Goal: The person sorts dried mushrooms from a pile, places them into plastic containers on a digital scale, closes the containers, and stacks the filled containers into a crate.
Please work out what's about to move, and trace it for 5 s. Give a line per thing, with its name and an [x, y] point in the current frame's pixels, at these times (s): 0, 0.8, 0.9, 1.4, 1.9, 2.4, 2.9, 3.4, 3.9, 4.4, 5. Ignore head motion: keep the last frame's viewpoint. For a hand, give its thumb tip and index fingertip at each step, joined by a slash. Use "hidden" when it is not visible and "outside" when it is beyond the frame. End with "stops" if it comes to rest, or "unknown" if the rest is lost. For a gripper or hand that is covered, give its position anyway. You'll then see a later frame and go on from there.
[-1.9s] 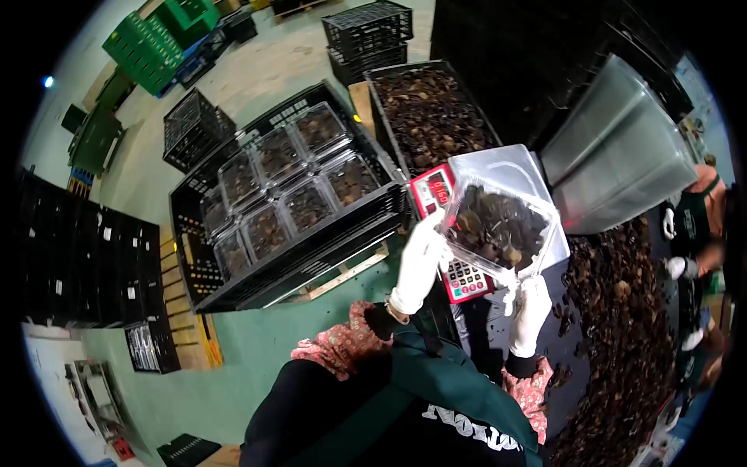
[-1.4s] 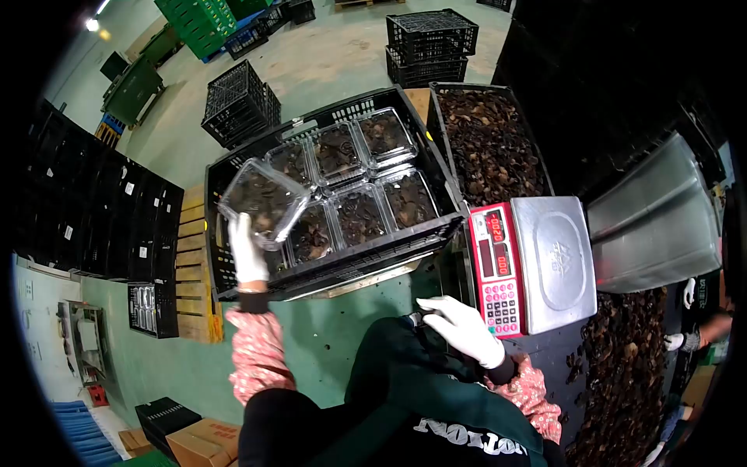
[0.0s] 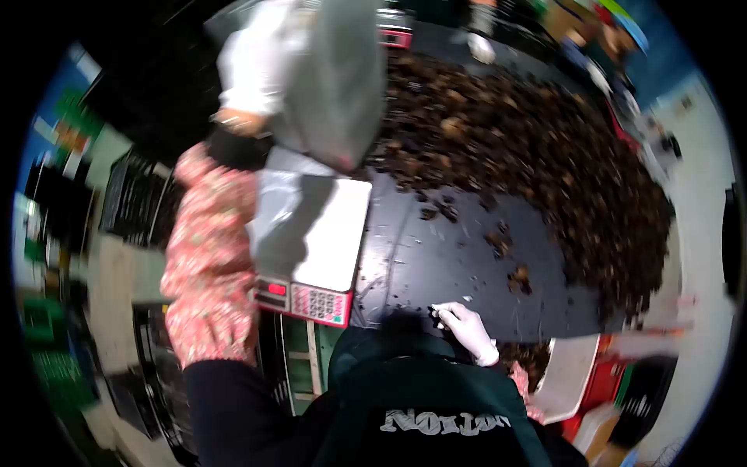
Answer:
clear plastic clamshell container: hidden hidden hidden [224, 133] [295, 229] stops
handful of brown dried mushrooms: hidden [449, 210] [449, 210] [449, 210] [449, 210] [446, 211] [431, 232] [429, 243] [260, 260] [303, 261] [296, 260]
small bunch of dried mushroom pieces: [519, 279] [519, 279] [521, 277] [520, 250] [492, 238] [477, 251] [485, 202] [478, 247] [276, 231] [324, 237] [324, 237]
left hand: [311, 13]/outside outside outside [252, 206]/[253, 199] [329, 281]/[325, 266] [458, 224]/[457, 202] [438, 232]/[436, 225] [431, 244]/[437, 231] [261, 268]/[250, 238] [283, 257]/[279, 242] [454, 236]/[447, 218]
right hand: [440, 312]/[435, 308] [535, 296]/[544, 287] [532, 285]/[551, 274] [527, 247]/[530, 244] [491, 240]/[508, 229] [487, 255]/[489, 244] [498, 203]/[501, 194] [489, 237]/[485, 237] [277, 241]/[274, 227] [423, 229]/[419, 218] [480, 241]/[471, 235]

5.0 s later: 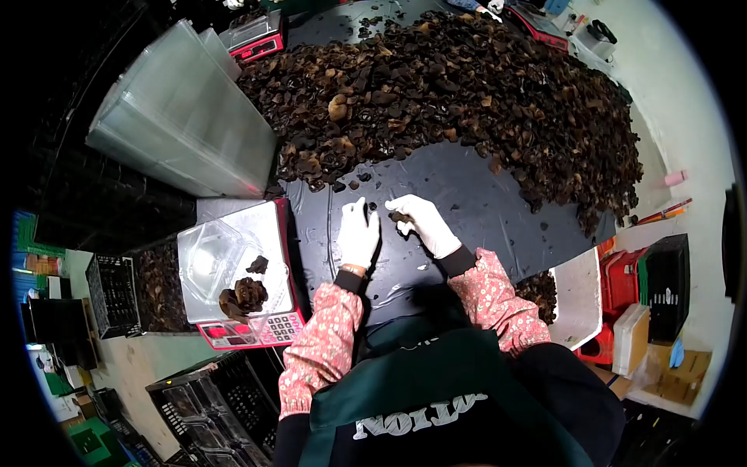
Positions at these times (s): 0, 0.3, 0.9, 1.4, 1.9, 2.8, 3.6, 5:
left hand: [376, 212]/[363, 198] [378, 208]/[373, 208] [371, 256]/[369, 258] [502, 317]/[510, 308] [317, 180]/[291, 180] [383, 149]/[375, 136] [352, 218]/[351, 200] [386, 250]/[379, 239]
right hand: [400, 208]/[389, 205] [389, 188]/[383, 188] [364, 215]/[366, 210] [532, 321]/[536, 309] [462, 174]/[475, 151] [403, 146]/[396, 136] [404, 183]/[405, 165] [542, 286]/[549, 283]

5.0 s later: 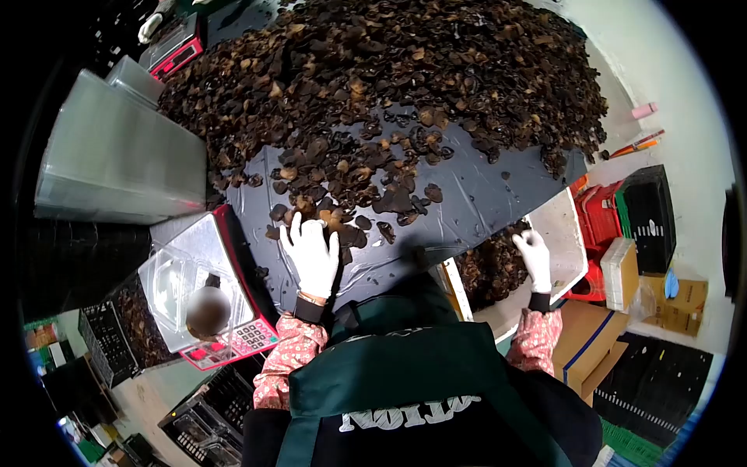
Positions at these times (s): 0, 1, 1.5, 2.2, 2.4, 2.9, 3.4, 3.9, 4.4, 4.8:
large brown dried mushroom cluster: hidden [342, 217] [368, 239] [352, 238] [345, 238] [356, 239] [367, 240] [471, 213] [495, 227] [421, 225]
left hand: [334, 234]/[323, 225] [302, 265]/[300, 253] [347, 243]/[350, 242] [347, 245]/[353, 239] [341, 245]/[346, 234] [350, 252]/[347, 241] [346, 247]/[352, 237] [390, 237]/[397, 229] [462, 236]/[470, 224] [411, 232]/[408, 225]
right hand: [513, 239]/[521, 235] [352, 222]/[342, 224] [383, 223]/[364, 228] [372, 239]/[362, 229] [362, 250]/[350, 225] [358, 252]/[352, 233] [371, 240]/[355, 233] [483, 209]/[458, 204] [512, 224]/[491, 211] [430, 222]/[419, 215]

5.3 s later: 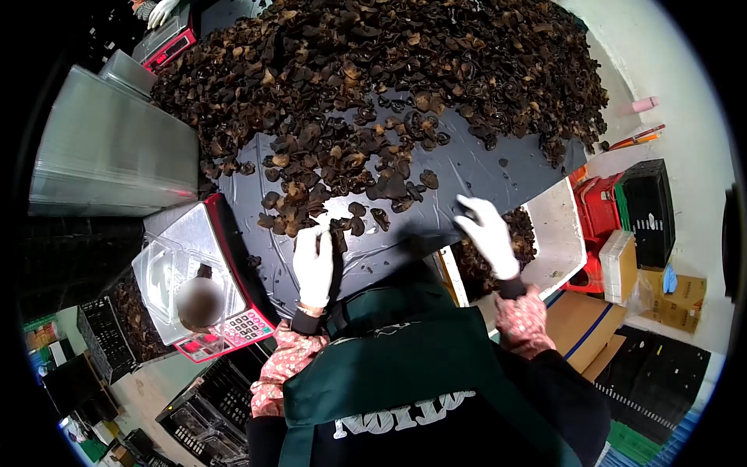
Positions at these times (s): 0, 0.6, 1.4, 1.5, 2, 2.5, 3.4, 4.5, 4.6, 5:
handful of dark dried mushrooms: [390, 186] [402, 186] [378, 208] [377, 201] [187, 286] [203, 280] [203, 280] [203, 280] [203, 280] hidden
handful of brown dried mushrooms: hidden hidden hidden hidden hidden [287, 240] [321, 225] [202, 316] [185, 319] [190, 315]
left hand: [328, 234]/[325, 228] [293, 234]/[291, 230] [341, 249]/[337, 241] [340, 245]/[335, 240] [175, 323]/[164, 319] [183, 314]/[166, 305] [319, 230]/[301, 213] [205, 314]/[192, 309] [185, 330]/[172, 327] [205, 326]/[171, 322]
right hand: [458, 221]/[463, 199] [418, 171]/[409, 168] [375, 217]/[369, 196] [374, 207]/[371, 187] [185, 304]/[174, 282] [291, 225]/[285, 207] [373, 206]/[367, 193] [317, 250]/[310, 244] [314, 244]/[307, 240] [173, 287]/[164, 273]

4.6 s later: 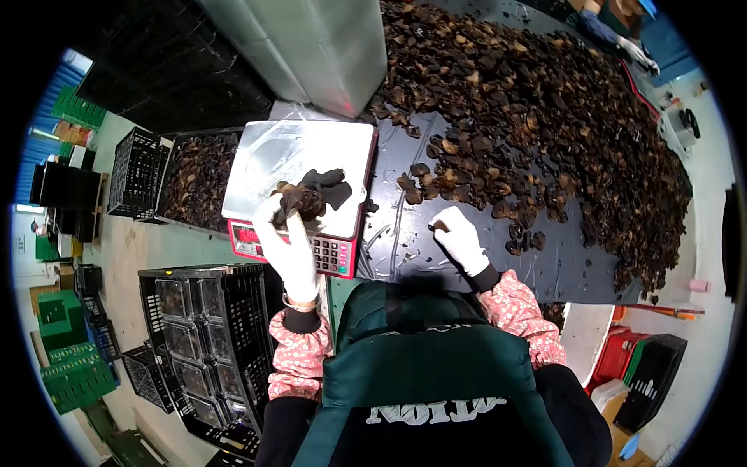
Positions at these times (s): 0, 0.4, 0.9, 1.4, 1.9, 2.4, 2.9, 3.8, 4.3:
left hand: [292, 213]/[280, 200] [305, 226]/[277, 196] [303, 208]/[268, 174] [288, 207]/[267, 182] [404, 214]/[412, 200] [410, 201]/[407, 194] [356, 246]/[357, 230] [287, 200]/[269, 180] [425, 217]/[419, 199]
right hand: [438, 229]/[435, 221] [320, 168]/[319, 150] [311, 182]/[299, 160] [401, 171]/[402, 168] [444, 216]/[437, 211] [429, 213]/[425, 196] [408, 195]/[409, 190] [386, 164]/[380, 151] [465, 183]/[461, 177]

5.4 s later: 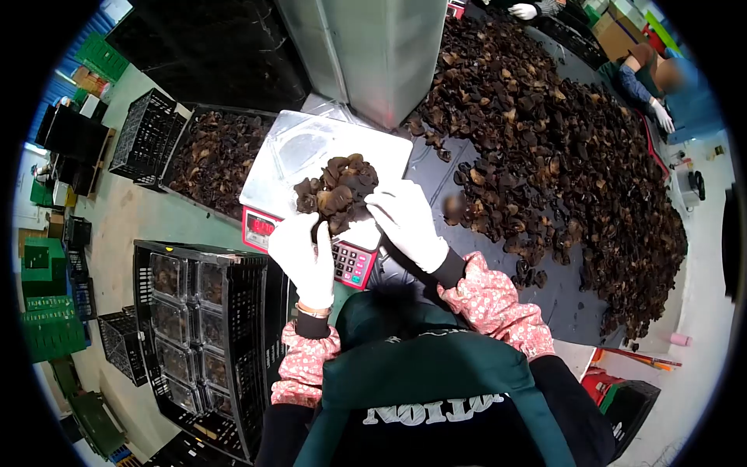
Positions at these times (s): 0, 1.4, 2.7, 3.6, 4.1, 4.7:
clear plastic clamshell container: [327, 181] [329, 177] [239, 250] hidden hidden hidden
left hand: [318, 225]/[307, 216] [306, 244]/[304, 225] [227, 324]/[213, 297] [178, 246]/[178, 247] outside outside
right hand: [375, 211]/[369, 198] [355, 98]/[348, 108] [300, 314]/[296, 312] [391, 285]/[388, 283] [468, 296]/[461, 293] [513, 314]/[505, 313]

